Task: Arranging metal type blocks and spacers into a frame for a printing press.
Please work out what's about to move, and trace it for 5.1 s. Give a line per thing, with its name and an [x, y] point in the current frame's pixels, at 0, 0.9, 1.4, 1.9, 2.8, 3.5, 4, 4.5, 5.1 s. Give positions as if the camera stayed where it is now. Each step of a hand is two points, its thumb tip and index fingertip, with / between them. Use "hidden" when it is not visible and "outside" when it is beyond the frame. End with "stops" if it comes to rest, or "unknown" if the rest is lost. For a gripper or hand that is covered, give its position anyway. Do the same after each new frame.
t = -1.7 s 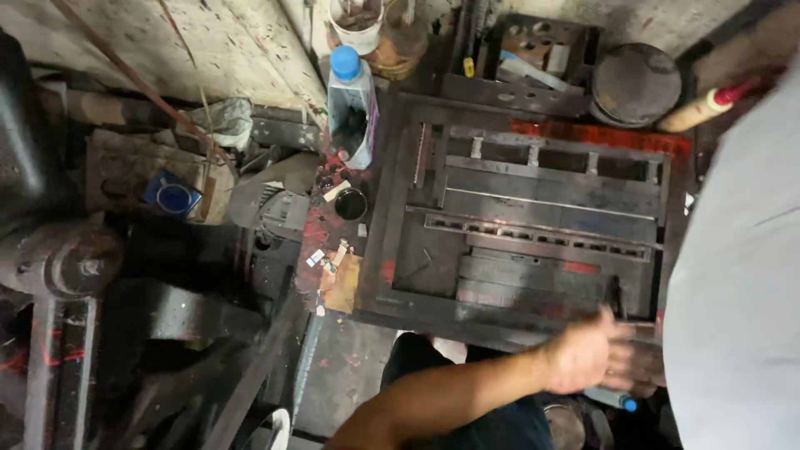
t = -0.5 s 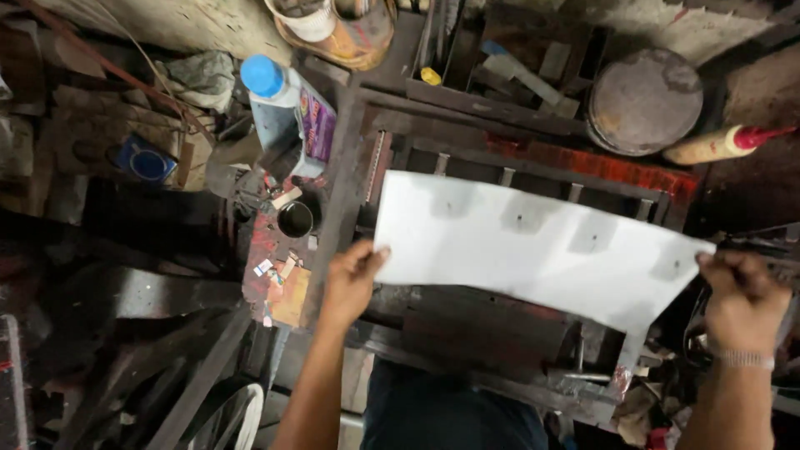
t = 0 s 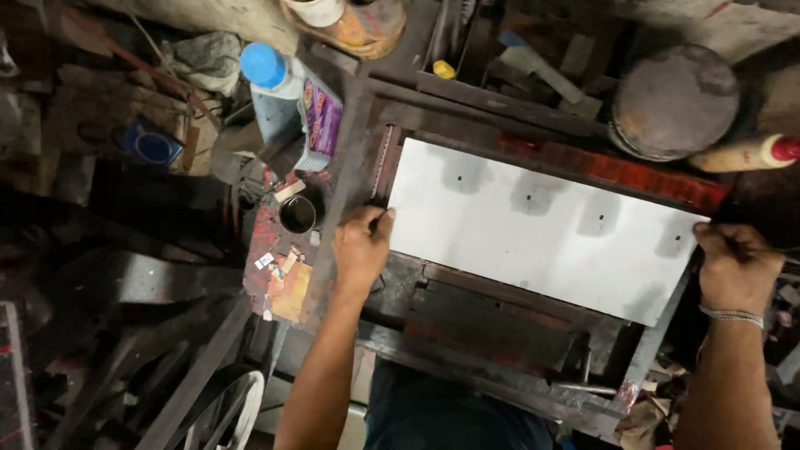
white paper sheet with gray smudges: [540, 230] [537, 224] [535, 220] [537, 221] [537, 220] [541, 221] [595, 255] outside outside
left hand: [389, 212]/[381, 214] [382, 207]/[375, 214] [378, 206]/[374, 213] [377, 206]/[373, 214] [379, 206]/[375, 214] [381, 206]/[377, 214] [406, 228]/[400, 230] [518, 386]/[513, 375] [516, 413]/[516, 391]
right hand: [700, 238]/[700, 242] [703, 228]/[701, 235] [706, 220]/[708, 228] [705, 221]/[705, 228] [705, 223]/[707, 229] [706, 222]/[708, 229] [777, 292]/[777, 299] unknown

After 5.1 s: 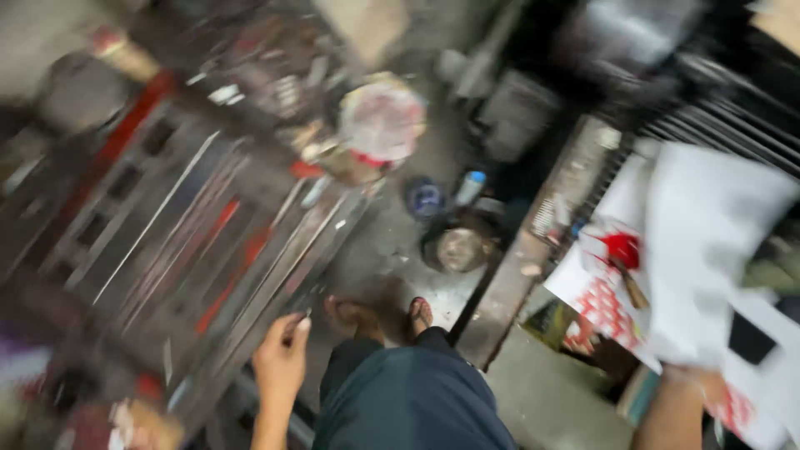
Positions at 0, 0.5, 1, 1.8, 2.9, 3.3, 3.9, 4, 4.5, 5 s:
metal T-handle quoin key: [288, 202] [288, 202] [288, 202] [295, 227] [209, 285] [194, 265] [224, 280] [222, 281] [199, 277] [228, 267]
left hand: [304, 322]/[296, 316] [292, 387]/[279, 381] [201, 325]/[137, 308] [223, 316]/[163, 285] [231, 311]/[177, 304] [233, 309]/[177, 303] [232, 309]/[177, 303] [231, 309]/[177, 304] [176, 375]/[148, 367] [174, 421]/[165, 416]

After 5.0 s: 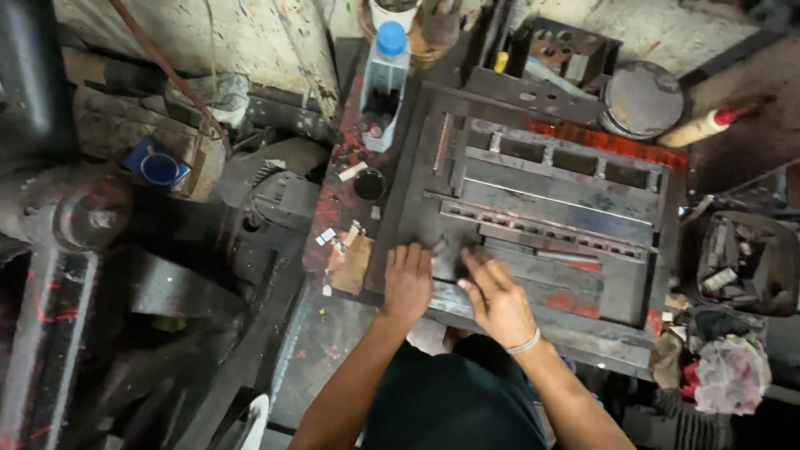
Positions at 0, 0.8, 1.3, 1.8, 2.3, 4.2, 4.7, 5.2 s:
pink-white ink-stained rag: [730, 375] hidden hidden hidden hidden hidden [470, 129] [485, 171]
left hand: [427, 271]/[429, 261] [479, 192]/[451, 162] [479, 193]/[445, 162] [480, 194]/[445, 160] [478, 191]/[443, 159] [492, 204]/[461, 166] [458, 218]/[438, 194] [416, 240]/[397, 229]
right hand: [462, 282]/[467, 254] [494, 137]/[493, 132] [476, 133]/[466, 127] [474, 140]/[464, 134] [460, 129]/[464, 119] unknown

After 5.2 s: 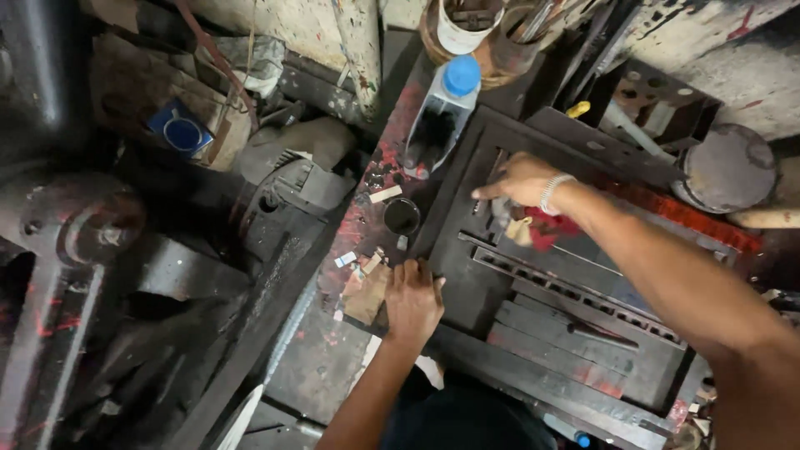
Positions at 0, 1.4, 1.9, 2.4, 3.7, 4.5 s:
small L-shaped hex key: hidden [615, 382] [623, 394] [615, 402] [615, 402] hidden
pink-white ink-stained rag: [535, 225] [630, 443] [721, 441] [794, 426] [790, 419] [790, 419]
short dark spacer block: hidden hidden hidden hidden [709, 360] [593, 305]
left hand: [443, 280]/[424, 265] [445, 282]/[424, 268] [796, 309]/outside outside [713, 373]/[732, 339] [588, 322]/[601, 272]
right hand: [479, 201]/[497, 196] [626, 423]/[636, 395] [695, 432]/[719, 426] [765, 433]/outside [722, 366]/[727, 344] [675, 298]/[689, 289]

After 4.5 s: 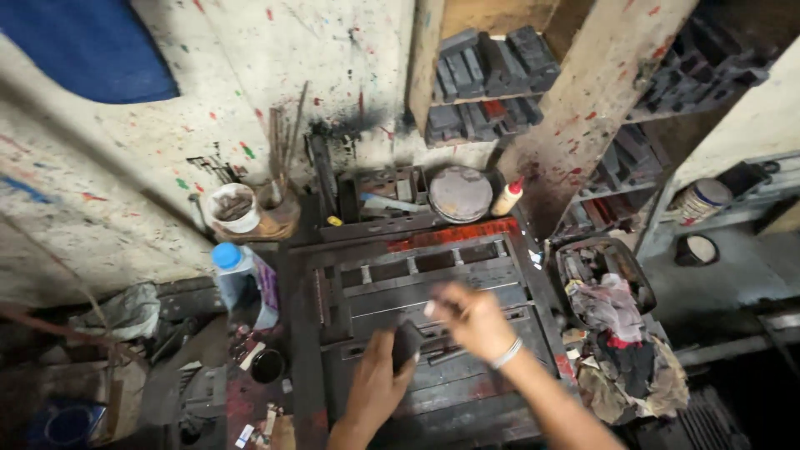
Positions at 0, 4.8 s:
short dark spacer block: [406, 345] [354, 408]
left hand: [413, 359]/[394, 321] [334, 400]/[343, 393]
right hand: [430, 306]/[437, 293] outside

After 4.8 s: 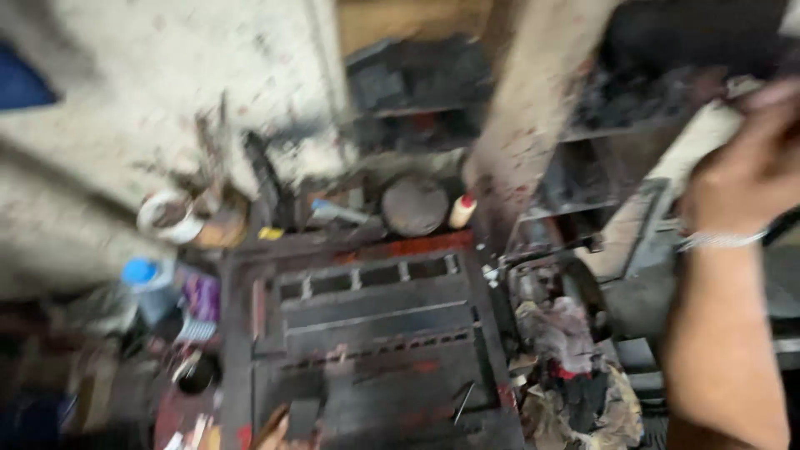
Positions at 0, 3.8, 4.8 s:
short dark spacer block: [302, 419] [307, 433] [314, 433]
left hand: [281, 410]/[294, 403] [288, 438]/[300, 418] [297, 428]/[310, 414]

